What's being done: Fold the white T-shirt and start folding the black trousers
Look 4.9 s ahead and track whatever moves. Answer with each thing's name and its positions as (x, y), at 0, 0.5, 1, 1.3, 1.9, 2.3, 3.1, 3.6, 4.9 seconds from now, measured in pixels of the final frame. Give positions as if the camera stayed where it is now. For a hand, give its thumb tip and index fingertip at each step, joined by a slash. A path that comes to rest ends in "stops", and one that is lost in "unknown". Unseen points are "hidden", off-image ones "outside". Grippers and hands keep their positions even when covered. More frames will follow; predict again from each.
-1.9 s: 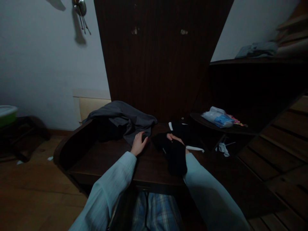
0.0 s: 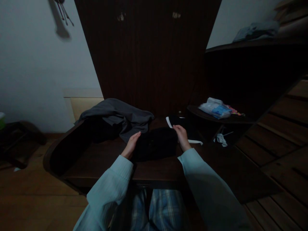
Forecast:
black T-shirt with yellow and white print: (155, 144) (151, 138) (145, 132) (141, 137) (140, 148) (143, 151) (143, 153) (145, 155) (126, 102)
left hand: (142, 133)/(143, 135) (129, 126)/(132, 126) (111, 116)/(113, 108) (118, 118)/(119, 115) (131, 140)/(133, 140) (115, 133)/(115, 131) (143, 169)/(151, 165) (132, 160)/(126, 159) (100, 111)/(92, 101)
right hand: (173, 126)/(174, 129) (175, 124)/(178, 126) (187, 115)/(190, 117) (169, 121)/(171, 118) (157, 134)/(160, 140) (172, 128)/(174, 130) (145, 140)/(145, 130) (162, 138)/(159, 137) (165, 114)/(170, 105)

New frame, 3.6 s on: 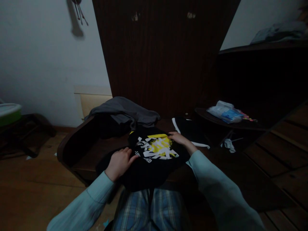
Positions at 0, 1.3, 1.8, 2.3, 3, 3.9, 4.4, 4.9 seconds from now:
black T-shirt with yellow and white print: (150, 154) (135, 100) (127, 109) stops
plain black garment: (190, 131) (190, 131) (190, 130) (179, 131) (158, 132) (147, 144) (152, 152) (153, 150)
left hand: (137, 157)/(132, 156) (110, 107)/(103, 97) (132, 134)/(133, 127) (143, 133)/(144, 133) (131, 127)/(127, 122) (126, 127)/(132, 130) (142, 135)/(142, 137) (137, 135)/(139, 135)
right hand: (167, 138)/(164, 137) (173, 114)/(178, 106) (189, 128)/(189, 129) unknown

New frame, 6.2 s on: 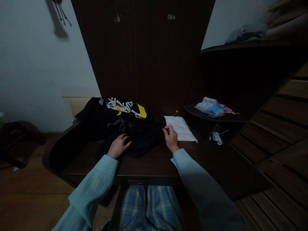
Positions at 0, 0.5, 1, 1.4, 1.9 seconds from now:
plain black garment: (140, 138) (152, 136) (133, 152) (137, 157) (150, 166)
left hand: (131, 141)/(130, 138) (123, 140)/(124, 139) (105, 121)/(105, 122) (122, 165)/(122, 149) (134, 174)/(138, 161)
right hand: (164, 128)/(164, 129) (187, 124)/(187, 126) (179, 123)/(180, 125) (156, 140)/(160, 135) (156, 138)/(155, 139)

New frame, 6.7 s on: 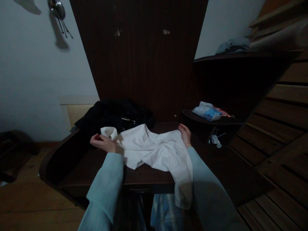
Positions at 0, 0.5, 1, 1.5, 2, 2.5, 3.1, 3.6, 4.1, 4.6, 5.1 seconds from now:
white T-shirt: (153, 150) (151, 151) (152, 151) (149, 151) (150, 147) (152, 150) (148, 151) (148, 159) (146, 154) (151, 159) (155, 132)
left hand: (102, 135)/(99, 134) (142, 143)/(142, 143) (125, 135)/(127, 134) (144, 146)/(144, 141) (131, 140)/(131, 136) (136, 143)/(139, 140) (132, 159)/(135, 157) (134, 158)/(136, 159) (121, 152)/(121, 148) (123, 150)/(123, 150) (116, 110)/(116, 114)
right hand: (179, 126)/(179, 125) (161, 137)/(163, 138) (182, 128)/(181, 126) (155, 143)/(153, 146) (173, 151)/(168, 149) (178, 167)/(176, 167) (166, 149)/(161, 146) (170, 145)/(167, 144) (170, 142)/(170, 144) (174, 131)/(175, 131) (193, 109)/(194, 109)

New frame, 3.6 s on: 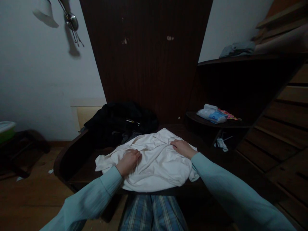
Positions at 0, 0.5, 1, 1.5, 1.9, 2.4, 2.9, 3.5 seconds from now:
white T-shirt: (152, 160) (150, 155) (155, 160) (159, 134) (156, 140) (155, 154) (158, 139) (151, 150)
left hand: (138, 159)/(140, 159) (126, 153)/(126, 149) (128, 150)/(128, 151) (123, 112)/(123, 116) (122, 122)/(120, 127) (127, 156)/(130, 153) (111, 139)/(109, 139) (118, 156)/(117, 151)
right hand: (174, 147)/(171, 146) (174, 145)/(174, 147) (177, 134)/(179, 133) (196, 112)/(197, 112) (188, 119)/(189, 120) (187, 145)/(185, 145) (220, 120)/(221, 120) (185, 140)/(185, 141)

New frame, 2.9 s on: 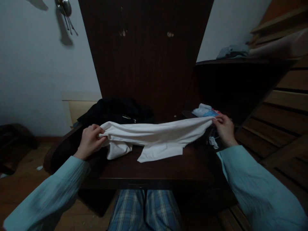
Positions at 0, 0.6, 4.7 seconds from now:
white T-shirt: (154, 135) (146, 146) (135, 123)
left hand: (106, 135)/(104, 135) (113, 152)/(112, 147) (130, 136)/(129, 128)
right hand: (213, 119)/(215, 118) (180, 138)/(179, 138) (168, 133)/(169, 129)

